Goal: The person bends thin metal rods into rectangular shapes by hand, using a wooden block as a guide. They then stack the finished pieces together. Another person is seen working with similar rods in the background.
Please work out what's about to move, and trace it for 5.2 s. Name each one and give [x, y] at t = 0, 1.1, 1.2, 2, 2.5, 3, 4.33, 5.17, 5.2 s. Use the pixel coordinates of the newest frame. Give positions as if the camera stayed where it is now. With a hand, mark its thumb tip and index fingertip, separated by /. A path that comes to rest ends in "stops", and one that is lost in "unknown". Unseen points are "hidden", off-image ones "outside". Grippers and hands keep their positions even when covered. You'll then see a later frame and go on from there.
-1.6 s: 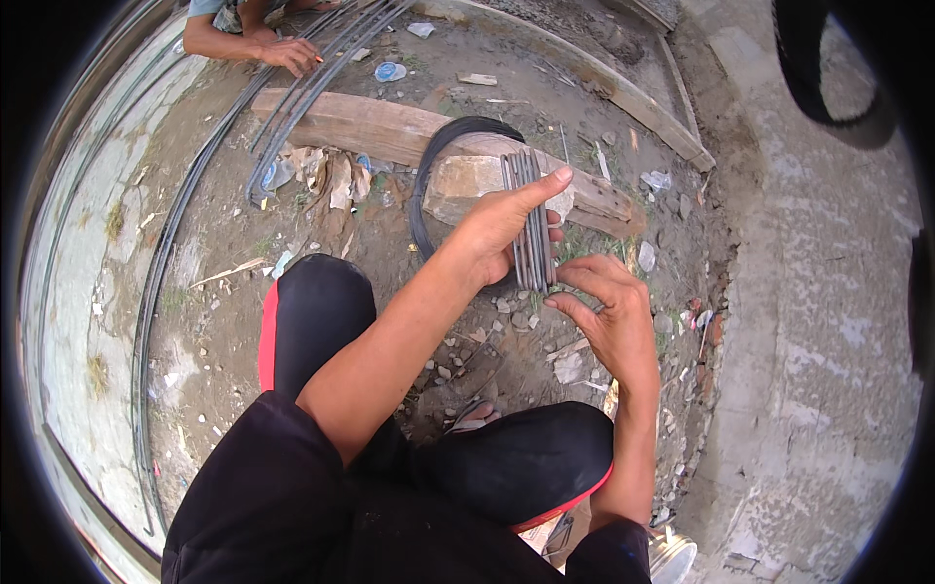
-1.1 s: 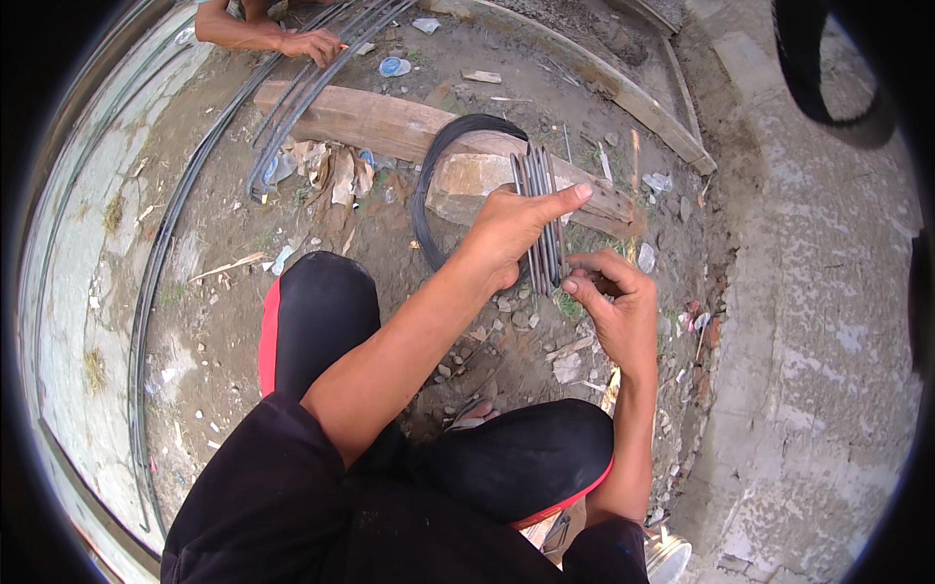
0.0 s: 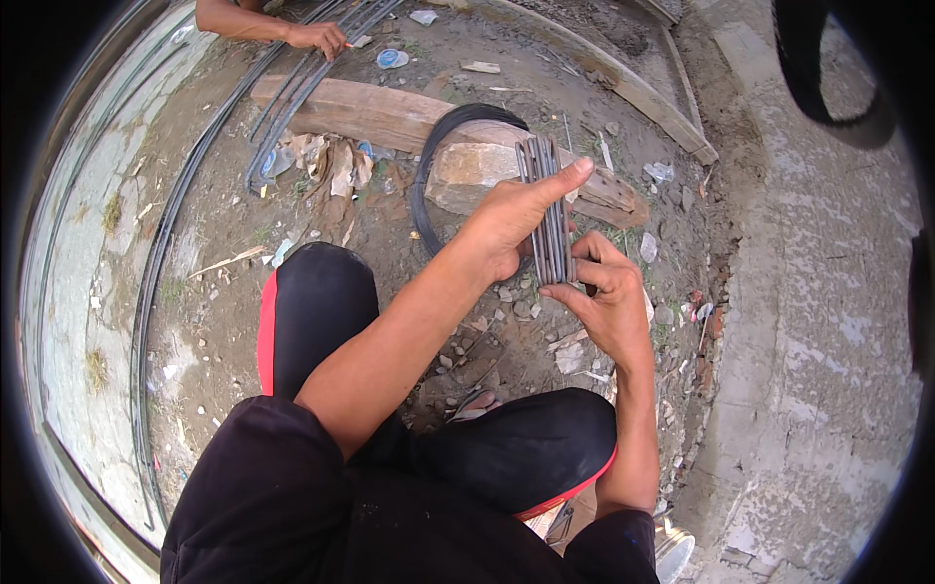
stack of rectangular metal stirrups: [546, 213] [562, 209] [557, 225] [550, 224] [545, 231] [555, 235] [471, 348] [440, 323] [441, 321]
left hand: [583, 167]/[563, 195] [596, 192]/[573, 219] [598, 189]/[574, 216] [584, 191]/[561, 215] [583, 195]/[556, 217] [597, 206]/[572, 222] [488, 317]/[462, 342] [443, 298]/[450, 304] [445, 297]/[452, 303]
right hand: [546, 294]/[554, 272] [577, 246]/[575, 256] [573, 260]/[570, 270] [545, 268]/[545, 255] [553, 262]/[543, 266] [568, 264]/[562, 266] [469, 357]/[463, 364] [521, 342]/[527, 344] [516, 347]/[523, 348]

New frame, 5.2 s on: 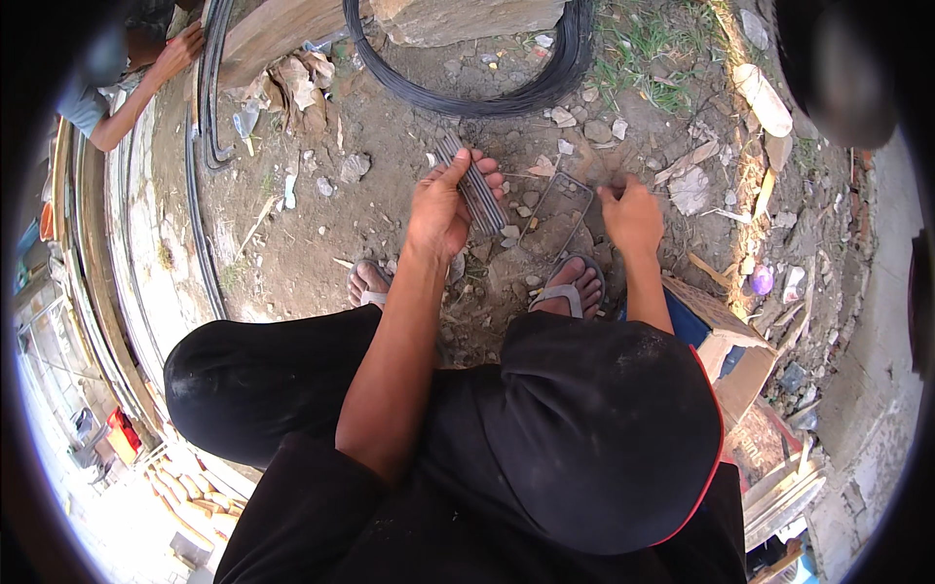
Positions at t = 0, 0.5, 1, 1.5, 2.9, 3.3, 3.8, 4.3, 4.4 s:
stack of rectangular metal stirrups: [472, 185] [478, 169] [489, 185] [513, 199] [541, 165] [544, 165] [499, 160] [529, 176] [526, 174]
rectangular metal stirrup: [557, 216] [574, 200] [547, 196] [541, 197] hidden hidden hidden hidden hidden
rectangular metal stirrup: hidden hidden hidden hidden [711, 405] [802, 328] [633, 196] [632, 198] [640, 194]
left hand: [463, 152]/[480, 155] [472, 138]/[486, 139] [486, 153]/[505, 159] [520, 167]/[541, 171] [556, 139]/[574, 141] [547, 133]/[568, 135] [502, 125]/[521, 124] [544, 145]/[557, 149] [541, 142]/[555, 146]
right hand: [607, 188]/[620, 188] [604, 193]/[612, 192] [569, 149]/[564, 148] [550, 154]/[547, 151] [707, 413]/[700, 420] [812, 327]/[802, 311] [671, 200]/[669, 184] [654, 203]/[652, 189] [648, 201]/[647, 186]

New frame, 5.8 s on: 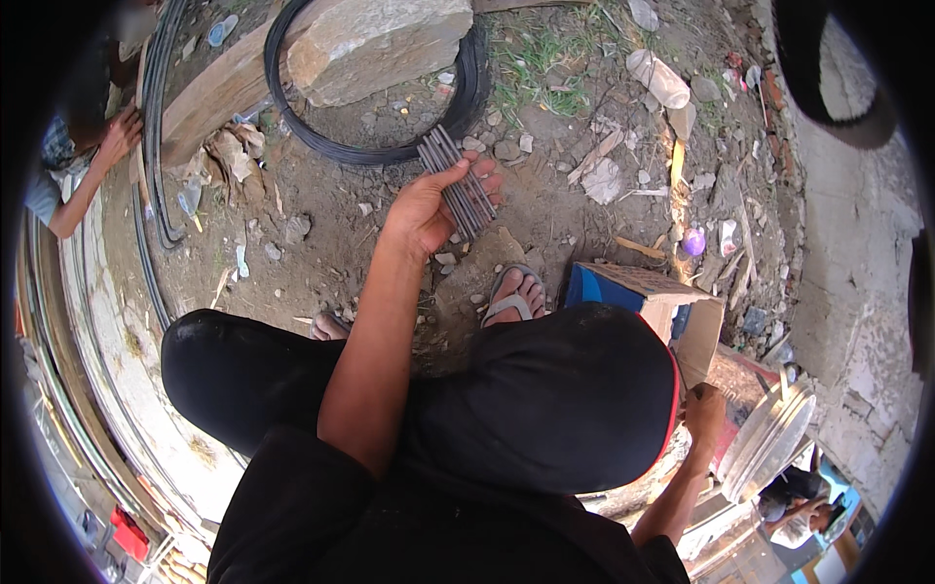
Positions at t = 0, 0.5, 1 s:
stack of rectangular metal stirrups: [457, 182] [444, 183] [415, 198]
rectangular metal stirrup: hidden [636, 221] [500, 177]
left hand: [465, 161]/[476, 157] [442, 158]/[458, 150] [415, 174]/[434, 166]
right hand: [692, 391]/[690, 395] [655, 271]/[651, 250] [541, 200]/[522, 195]

